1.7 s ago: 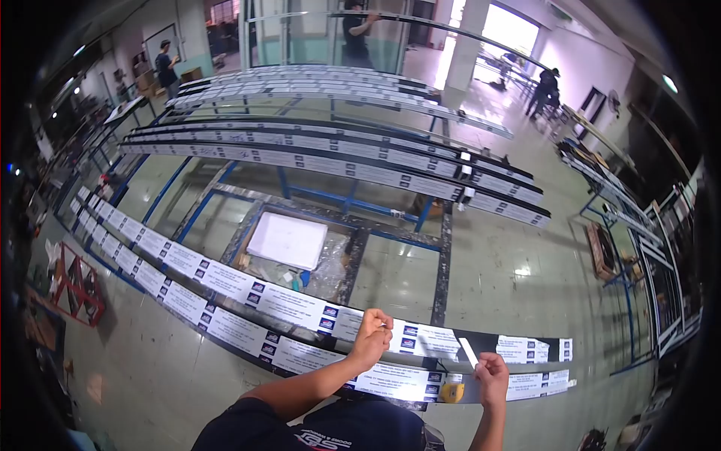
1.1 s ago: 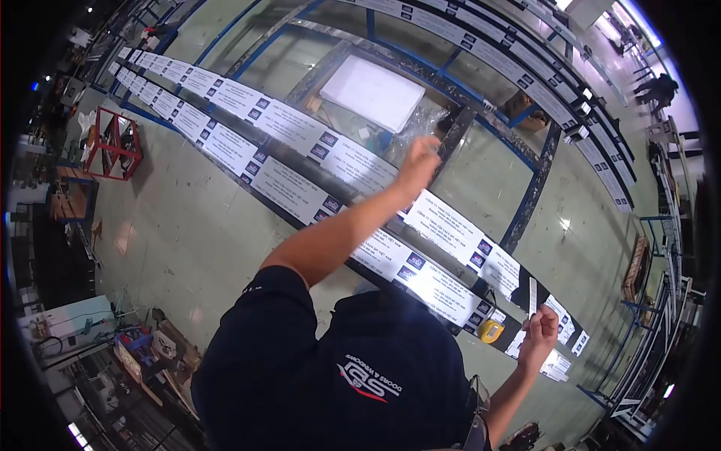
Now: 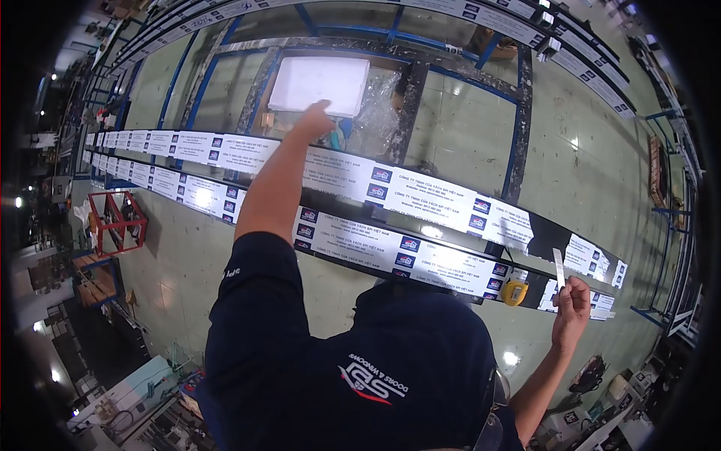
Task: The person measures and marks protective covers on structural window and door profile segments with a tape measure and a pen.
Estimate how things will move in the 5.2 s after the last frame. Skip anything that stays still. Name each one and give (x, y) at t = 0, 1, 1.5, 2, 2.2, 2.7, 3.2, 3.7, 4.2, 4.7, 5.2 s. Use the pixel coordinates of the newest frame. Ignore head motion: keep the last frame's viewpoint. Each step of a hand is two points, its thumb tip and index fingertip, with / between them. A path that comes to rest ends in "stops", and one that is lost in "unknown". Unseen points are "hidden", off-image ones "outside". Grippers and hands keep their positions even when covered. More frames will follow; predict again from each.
long steel ruler: hidden hidden hidden hidden hidden (576, 308) (591, 318) (595, 326) (612, 290) (610, 267) (603, 258)
short silvery blade strip: (559, 269) (499, 211) (433, 107) (522, 146) (520, 143) (520, 143) hidden hidden hidden hidden hidden
left hand: (336, 125)/(331, 106) (294, 116)/(268, 100) (266, 242)/(261, 229) (284, 251)/(284, 236) (299, 251)/(301, 234) (500, 308)/(510, 280) (524, 314)/(542, 284) (553, 328)/(572, 312) (577, 295)/(577, 282) (582, 273)/(581, 259) (582, 261)/(583, 250)
right hand: (566, 288)/(570, 278) (511, 228)/(513, 217) (442, 121)/(447, 118) (523, 156)/(531, 156) (521, 157)/(530, 159) (579, 281)/(580, 279) (564, 314)/(573, 306) (563, 313)/(565, 304) (586, 291)/(586, 283) (590, 271)/(591, 264) (589, 260)/(590, 253)

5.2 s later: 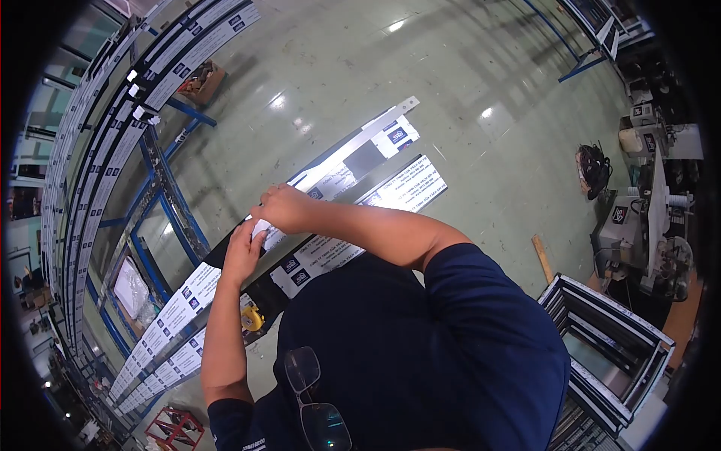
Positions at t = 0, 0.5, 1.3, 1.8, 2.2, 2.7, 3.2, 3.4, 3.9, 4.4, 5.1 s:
long steel ruler: (336, 158) (325, 165) stops
blue pen: hidden hidden hidden hidden hidden hidden (377, 325) (311, 345) (328, 276) (447, 70) (411, 80)
left hand: (262, 233)/(259, 221) (256, 227)/(247, 213) (285, 198)/(282, 184) (287, 204)/(273, 187) (266, 339)/(269, 331) (297, 332)/(303, 319) (291, 355)/(290, 335) (299, 351)/(297, 339) (309, 305)/(300, 307) (298, 208)/(286, 205) (288, 187)/(282, 186)
right hand: (271, 219)/(263, 214) (413, 91)/(427, 75) (411, 100)/(414, 101) (335, 111)/(340, 87) (376, 263)/(386, 275) (382, 321)/(379, 318) (389, 327)/(385, 323) (322, 346)/(311, 345) (318, 276)/(317, 282) (430, 65)/(432, 59) (396, 80)/(398, 72)

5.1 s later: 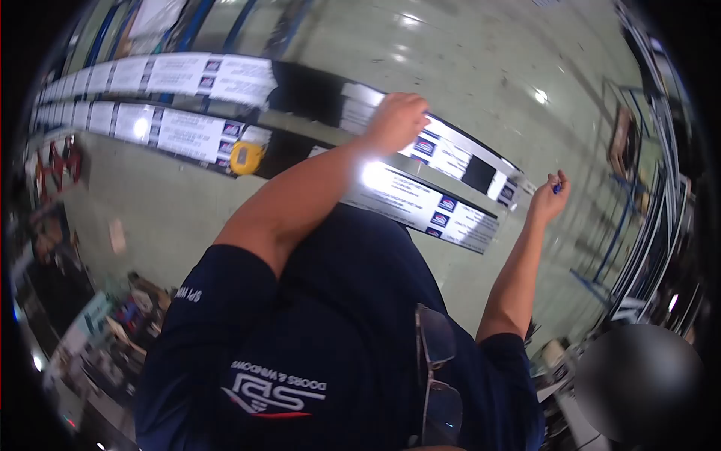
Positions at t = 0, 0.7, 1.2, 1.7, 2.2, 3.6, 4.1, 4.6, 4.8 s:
long steel ruler: (445, 130) (458, 130) (458, 130) (457, 130) (452, 132) (436, 161) (447, 161) stops
blue pen: (555, 186) (339, 58) (333, 62) (339, 55) (547, 156) (531, 226) (535, 227) (400, 94) (318, 94)
left hand: (426, 120)/(424, 113) (422, 119)/(417, 114) (421, 119)/(415, 114) (421, 119)/(417, 116) (414, 139)/(419, 136) (411, 160)/(414, 159) (407, 161)/(416, 154) (408, 161)/(410, 155) (403, 157)/(407, 154)
right hand: (551, 173)/(557, 171) (331, 71)/(336, 71) (331, 77)/(336, 76) (334, 69)/(339, 69) (537, 142)/(544, 136) (524, 211)/(531, 215) (526, 214)/(534, 216) (382, 102)/(378, 97) (313, 111)/(319, 107)

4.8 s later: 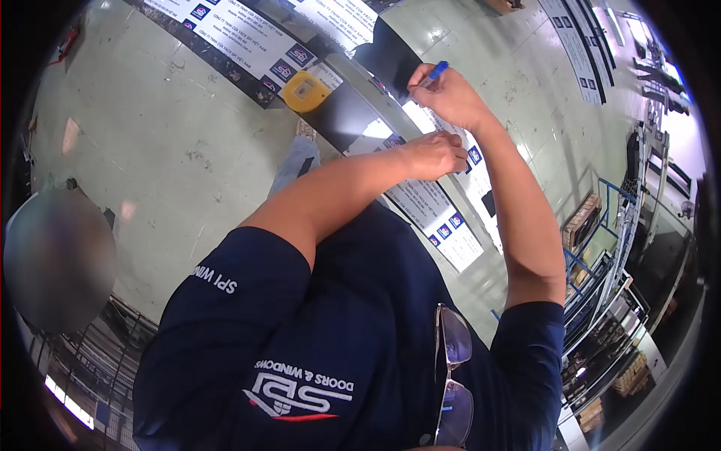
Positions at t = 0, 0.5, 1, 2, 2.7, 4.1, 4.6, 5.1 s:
long steel ruler: (464, 183) (465, 181) (465, 181) (496, 178) hidden hidden hidden hidden
blue pen: (428, 79) (417, 77) (419, 75) (568, 270) (519, 278) (395, 112) (177, 202) (41, 163)
left hand: (450, 168)/(454, 167) (450, 166)/(456, 165) (450, 166)/(457, 165) (456, 153)/(468, 150) unknown
right hand: (416, 91)/(418, 89) (407, 92)/(410, 90) (409, 89)/(412, 89) (582, 252)/(591, 243) (530, 256)/(539, 249) (377, 95)/(389, 90) (171, 197)/(173, 176) (42, 159)/(46, 147)

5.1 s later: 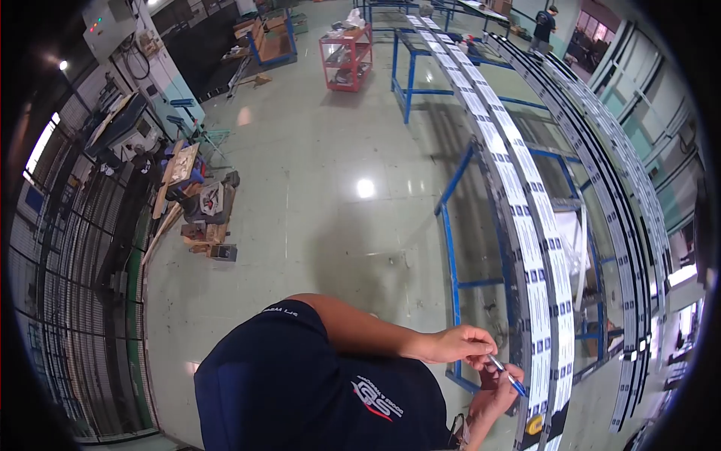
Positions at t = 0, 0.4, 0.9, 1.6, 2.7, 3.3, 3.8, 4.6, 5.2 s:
blue pen: (508, 375) (451, 250) (431, 121) (386, 68) (339, 24) (351, 20) (356, 35) (366, 74) (367, 102)
left hand: (490, 347)/(493, 354) (426, 235)/(429, 240) (410, 119)/(410, 116) (352, 73)/(348, 75) (291, 66)/(289, 69) (296, 49)/(294, 52) (302, 50)/(300, 52) (305, 51)/(311, 53) (349, 59)/(353, 61)
right hand: (509, 373)/(510, 366) (441, 245)/(446, 243) (426, 117)/(424, 120) (382, 67)/(382, 71) (335, 25)/(337, 26) (346, 20)/(355, 23) (348, 21)/(349, 23) (361, 72)/(364, 77) (361, 100)/(359, 103)

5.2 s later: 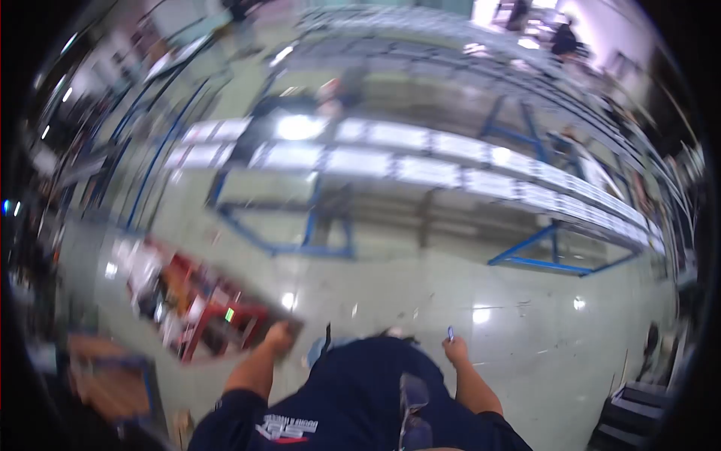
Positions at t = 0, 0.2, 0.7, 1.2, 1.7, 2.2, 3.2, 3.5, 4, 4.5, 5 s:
yellow tape measure: hidden (651, 242) (651, 242) (651, 242) (651, 242) (651, 242) (651, 244) (656, 242) (665, 255) (660, 243) (637, 233)
blue pen: (451, 335) (492, 330) (484, 393) (525, 385) (611, 352) (635, 323) (662, 279) (664, 259) (662, 248) (658, 242) (653, 248)
left hand: (288, 339)/(291, 331) (365, 290)/(358, 295) (529, 254)/(543, 259) (590, 295)/(596, 296) (635, 291)/(642, 292) (656, 317)/(659, 319) (651, 250)/(651, 239) (656, 248)/(656, 238) (666, 259)/(662, 248) (661, 246)/(657, 237) (639, 235)/(637, 225)
right hand: (443, 343)/(445, 346) (487, 335)/(488, 339) (477, 388)/(476, 390) (523, 382)/(519, 384) (609, 350)/(607, 352) (619, 352)/(618, 355) (661, 279)/(660, 279) (663, 260)/(662, 260) (664, 252)/(662, 253) (658, 244)/(656, 243) (654, 252)/(653, 245)

